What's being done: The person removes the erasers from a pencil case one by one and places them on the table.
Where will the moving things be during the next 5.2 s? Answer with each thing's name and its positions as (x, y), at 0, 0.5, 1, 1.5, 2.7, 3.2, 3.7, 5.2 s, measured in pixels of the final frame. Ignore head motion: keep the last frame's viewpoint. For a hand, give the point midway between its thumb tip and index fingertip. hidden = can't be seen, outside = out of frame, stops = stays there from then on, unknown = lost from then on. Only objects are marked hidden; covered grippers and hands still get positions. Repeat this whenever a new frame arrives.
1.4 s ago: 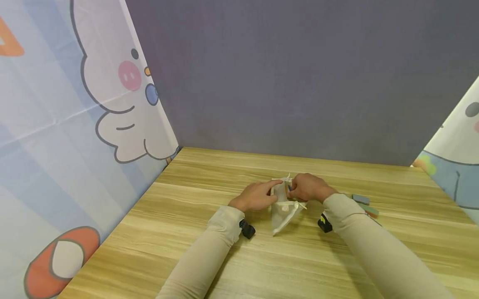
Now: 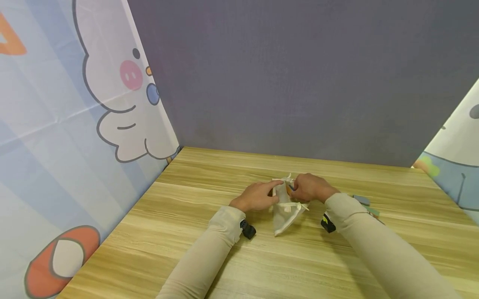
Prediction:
orange and blue eraser: (290, 190) (290, 190) (292, 191) (293, 192) (298, 196) (299, 199) (301, 202) (325, 205)
left hand: (282, 191) (282, 191) (282, 191) (282, 191) (291, 194) stops
right hand: (299, 201) (299, 199) (300, 199) (300, 197) (306, 201) (306, 203) (307, 206) (334, 209)

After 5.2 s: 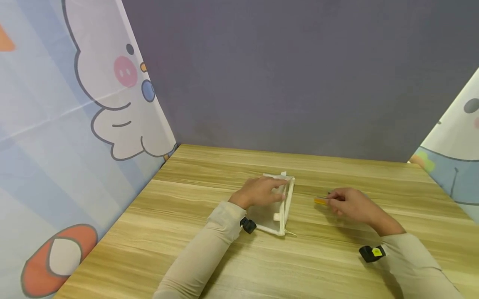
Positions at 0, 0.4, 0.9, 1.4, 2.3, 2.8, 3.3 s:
orange and blue eraser: (322, 201) (326, 200) (330, 200) (332, 202) (336, 204) (339, 206) (341, 207)
left hand: (290, 191) (286, 190) (285, 188) (283, 195) (283, 197) stops
right hand: (331, 205) (335, 203) (339, 204) (341, 204) (345, 205) (349, 211) (352, 212)

